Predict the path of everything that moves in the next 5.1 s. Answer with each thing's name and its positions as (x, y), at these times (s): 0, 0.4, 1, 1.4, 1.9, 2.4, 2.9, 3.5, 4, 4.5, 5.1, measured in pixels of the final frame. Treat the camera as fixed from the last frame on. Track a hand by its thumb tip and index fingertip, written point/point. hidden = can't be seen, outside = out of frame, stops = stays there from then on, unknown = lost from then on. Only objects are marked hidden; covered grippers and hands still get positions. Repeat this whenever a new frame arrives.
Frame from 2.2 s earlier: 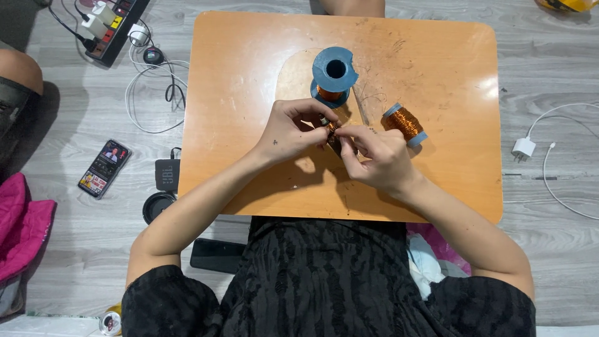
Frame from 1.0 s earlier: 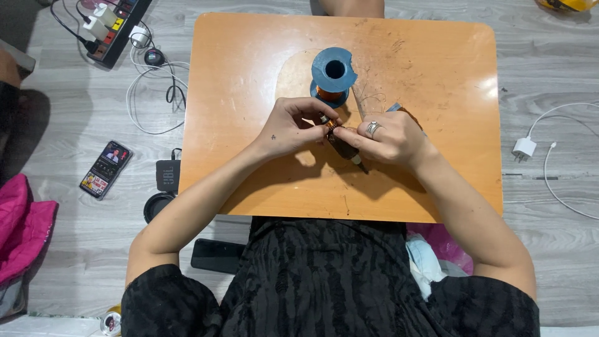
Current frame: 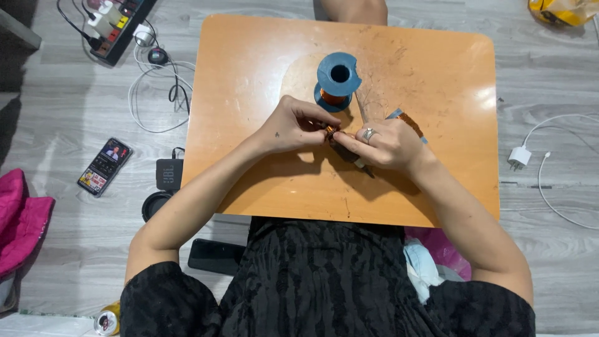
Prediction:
left hand: (323, 133)/(339, 120) (322, 134)/(338, 122) (318, 133)/(336, 126) (318, 138)/(333, 128) (319, 137)/(331, 129) (320, 137)/(331, 126) (317, 140)/(330, 131) (317, 141)/(324, 117) (318, 140)/(324, 117) (318, 145)/(328, 126) (322, 141)/(328, 130)
right hand: (351, 140)/(337, 133) (352, 151)/(336, 135) (337, 164)/(330, 134) (345, 152)/(332, 135) (345, 152)/(332, 136) (346, 150)/(332, 134) (338, 136)/(332, 135) (333, 127)/(336, 125) (337, 124)/(342, 122) stops

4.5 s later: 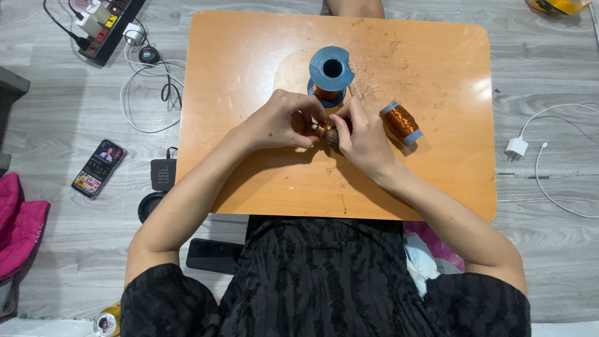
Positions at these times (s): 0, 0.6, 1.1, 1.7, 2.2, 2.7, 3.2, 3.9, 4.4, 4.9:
left hand: (314, 140)/(323, 122) (318, 136)/(323, 126) (314, 135)/(325, 124) (317, 135)/(324, 123) (316, 134)/(325, 121) (317, 133)/(324, 123) (314, 132)/(323, 121) (320, 133)/(327, 121) (324, 134)/(327, 122) (325, 136)/(328, 122)

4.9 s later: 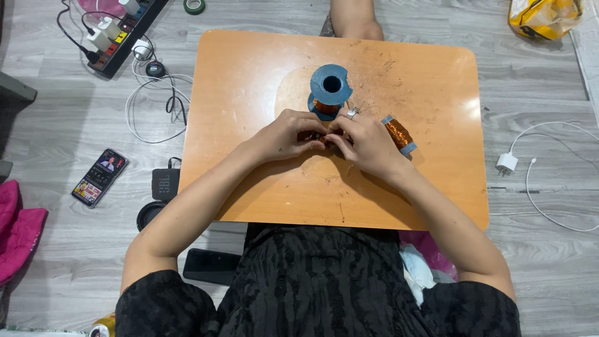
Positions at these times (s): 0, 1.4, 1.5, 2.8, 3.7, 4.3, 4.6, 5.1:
left hand: (325, 148)/(328, 136) (326, 151)/(328, 135) (325, 151)/(329, 134) (323, 148)/(327, 133) (320, 146)/(324, 135) (323, 144)/(332, 131) (324, 146)/(334, 125) (329, 141)/(338, 125)
right hand: (328, 135)/(333, 133) (331, 136)/(332, 135) (330, 136)/(331, 136) (329, 132)/(330, 134) (328, 133)/(330, 136) (333, 126)/(333, 130) (335, 126)/(336, 129) (339, 127)/(342, 127)

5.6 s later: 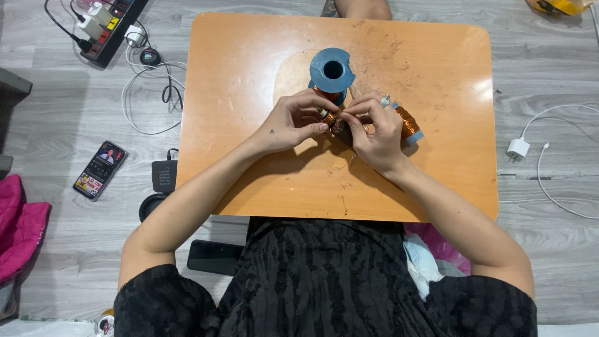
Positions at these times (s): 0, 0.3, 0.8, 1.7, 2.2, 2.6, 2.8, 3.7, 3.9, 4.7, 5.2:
left hand: (329, 124)/(337, 107) (327, 125)/(335, 110) (326, 125)/(335, 114) (322, 123)/(332, 114) (319, 124)/(330, 115) (319, 125)/(330, 115) (319, 125)/(330, 114) (318, 126)/(329, 114) (317, 126)/(328, 114) (318, 130)/(329, 117) (329, 131)/(337, 108)
right hand: (341, 110)/(345, 113) (339, 113)/(343, 114) (336, 116)/(341, 117) (335, 117)/(339, 119) (337, 116)/(337, 119) (337, 116)/(338, 117) (337, 121)/(337, 121) (352, 132)/(333, 125) (345, 125)/(335, 127) (340, 144)/(330, 135) (345, 152)/(334, 131)

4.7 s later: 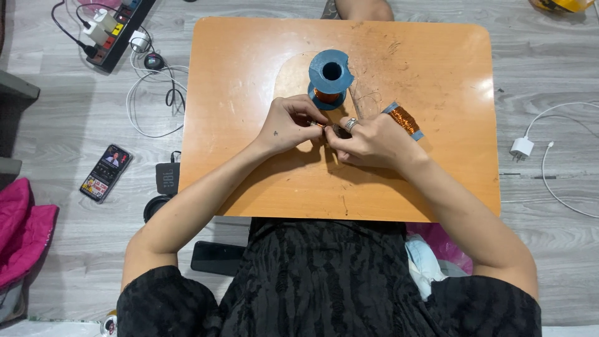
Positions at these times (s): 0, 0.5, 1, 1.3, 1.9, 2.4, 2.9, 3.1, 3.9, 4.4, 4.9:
left hand: (318, 130)/(328, 118) (328, 131)/(335, 108) (330, 134)/(339, 111) (325, 131)/(336, 113) (323, 128)/(337, 110) (322, 128)/(336, 116) (321, 125)/(332, 113) (324, 127)/(333, 115) (322, 130)/(334, 118) (318, 133)/(331, 120) (316, 135)/(330, 121)
right hand: (339, 144)/(330, 135) (344, 152)/(332, 131) (342, 149)/(338, 131) (340, 142)/(337, 129) (345, 131)/(330, 129) (341, 132)/(330, 129) (343, 131)/(331, 127) (343, 129)/(330, 129) (340, 137)/(333, 131) (336, 146)/(329, 137) (337, 146)/(330, 141)

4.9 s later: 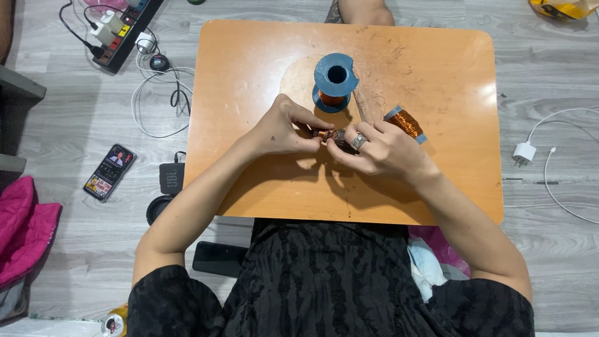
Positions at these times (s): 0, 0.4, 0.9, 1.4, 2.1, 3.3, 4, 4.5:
left hand: (319, 137)/(333, 123) (316, 139)/(331, 125) (319, 139)/(333, 124) (320, 137)/(332, 122) (324, 138)/(333, 124) (325, 142)/(334, 132) (322, 138)/(335, 125) (309, 156)/(300, 125)

